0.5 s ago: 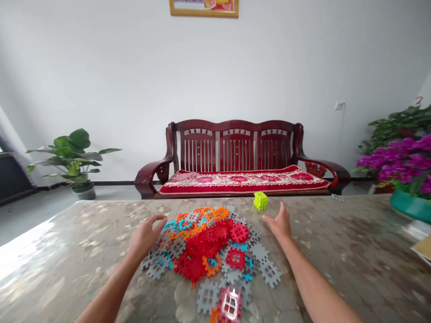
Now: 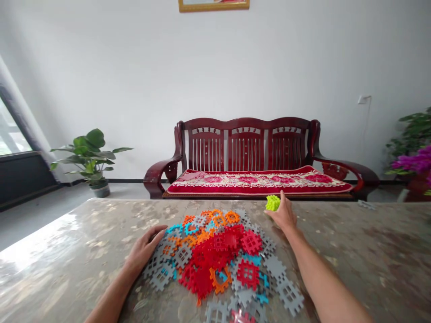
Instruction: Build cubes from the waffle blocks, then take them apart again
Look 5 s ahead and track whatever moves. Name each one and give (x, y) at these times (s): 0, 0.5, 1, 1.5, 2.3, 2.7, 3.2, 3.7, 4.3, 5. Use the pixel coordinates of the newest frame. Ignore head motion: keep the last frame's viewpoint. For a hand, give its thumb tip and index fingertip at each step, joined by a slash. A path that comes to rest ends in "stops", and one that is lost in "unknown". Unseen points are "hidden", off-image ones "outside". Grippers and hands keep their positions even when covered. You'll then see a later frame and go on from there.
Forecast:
stack of lime green waffle blocks: (273, 204) (271, 205) (254, 212) (222, 227) hidden hidden hidden hidden hidden hidden
pile of multicolored waffle blocks: (219, 256) (219, 256) (219, 256) (212, 268) (218, 269) (221, 259) (219, 250) (222, 260) (215, 253) (214, 254)
left hand: (166, 231)/(167, 229) (168, 233)/(169, 231) (170, 235)/(173, 230) (168, 236)/(173, 226) (185, 273)/(195, 247) outside/(237, 294) (248, 297)/(256, 275) (221, 232)/(225, 231) (215, 213)/(207, 211) (218, 217)/(210, 219)
right hand: (268, 209)/(282, 191) (271, 211)/(274, 196) (255, 220)/(255, 196) (227, 229)/(222, 210) (262, 230)/(262, 222) (259, 236)/(259, 228) (257, 236)/(255, 238) (260, 231)/(255, 233) (234, 252)/(234, 230) (225, 261)/(224, 236)

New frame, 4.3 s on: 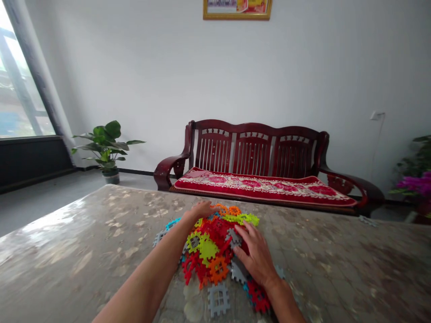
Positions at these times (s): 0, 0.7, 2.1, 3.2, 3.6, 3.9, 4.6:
pile of multicolored waffle blocks: (217, 247) (216, 247) hidden (216, 255) (217, 254) (218, 255) (224, 251)
left hand: (220, 211)/(211, 208) (221, 215)/(215, 216) unknown
right hand: (235, 247)/(236, 227) (227, 254)/(227, 232) (246, 252)/(236, 233) (246, 250)/(236, 232) (245, 249)/(235, 232) (245, 249)/(235, 232) (261, 234)/(258, 225)

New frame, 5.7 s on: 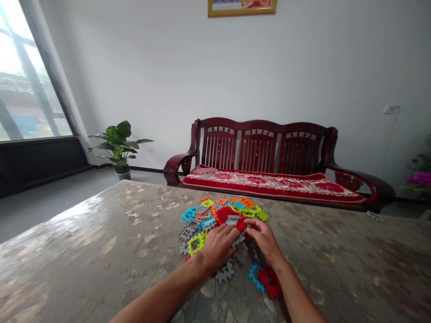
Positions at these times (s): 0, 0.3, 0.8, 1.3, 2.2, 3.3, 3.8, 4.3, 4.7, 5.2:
pile of multicolored waffle blocks: (229, 233) (226, 240) (222, 237) (221, 235) (221, 233) (222, 231) (223, 236) (219, 237) stops
left hand: (237, 245)/(237, 239) (216, 214)/(216, 211) (272, 314)/(271, 268) (271, 279)/(266, 260) (202, 218)/(201, 218) (217, 237)/(216, 221) (214, 235)/(215, 222) (206, 226)/(206, 228) (198, 220)/(199, 214) (211, 233)/(212, 229)
right hand: (247, 229)/(244, 222) (252, 223)/(250, 219) (274, 231)/(273, 234) (266, 241)/(270, 246) (273, 224)/(271, 222) (243, 204)/(244, 201) (249, 211)/(248, 208) (246, 210)/(244, 209) (238, 206)/(236, 203) (259, 228)/(256, 220)

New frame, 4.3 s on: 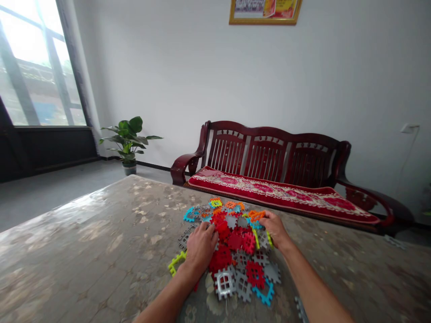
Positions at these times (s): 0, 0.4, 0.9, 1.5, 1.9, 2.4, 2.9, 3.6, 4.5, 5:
left hand: (215, 232)/(215, 234) (209, 226)/(209, 219) (221, 240)/(221, 236) (210, 237)/(213, 228) (207, 235)/(210, 228) (199, 212)/(200, 199) (200, 216)/(207, 207) (191, 208)/(194, 207) (209, 212)/(214, 207) (219, 208)/(216, 200)
right hand: (258, 221)/(256, 218) (250, 215)/(247, 212) (269, 240)/(265, 231) (259, 228)/(256, 221) (270, 239)/(267, 231) (272, 245)/(268, 237) (272, 245)/(267, 239) stops

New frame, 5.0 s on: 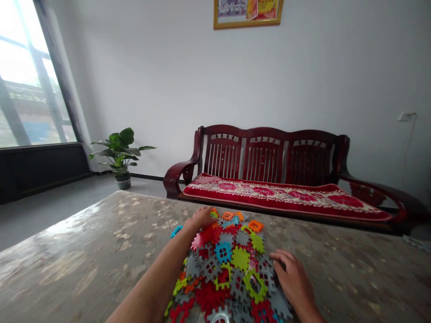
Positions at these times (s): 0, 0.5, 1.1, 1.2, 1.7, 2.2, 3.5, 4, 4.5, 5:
pile of multicolored waffle blocks: (226, 267) (227, 272) (223, 283) (225, 284) (221, 277) (218, 281) (228, 286) (238, 286) (239, 297) (231, 296)
left hand: (215, 220)/(212, 211) (213, 220)/(211, 216) (220, 227)/(219, 223) (224, 247)/(222, 233) (231, 311)/(241, 274) outside/(231, 290) (232, 294)/(227, 237) (251, 277)/(249, 247) (234, 253)/(229, 232) outside/(222, 272)
right hand: (277, 262)/(270, 258) (278, 262)/(270, 258) (278, 262)/(270, 255) (278, 262)/(271, 254) (297, 245)/(289, 232) outside/(309, 322) unknown

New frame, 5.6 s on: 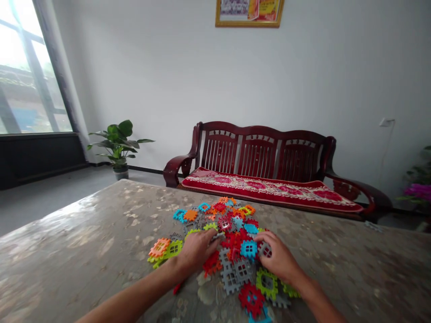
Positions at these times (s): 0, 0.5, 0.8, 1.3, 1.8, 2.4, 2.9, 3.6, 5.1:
left hand: (218, 240)/(216, 245) (227, 198)/(222, 194) unknown
right hand: (264, 257)/(253, 243) (273, 228)/(270, 224) (272, 229)/(268, 226) (267, 232)/(263, 227) (265, 232)/(261, 229) (271, 232)/(266, 224) (261, 263)/(256, 242) (246, 255)/(246, 243) (238, 248)/(241, 234)

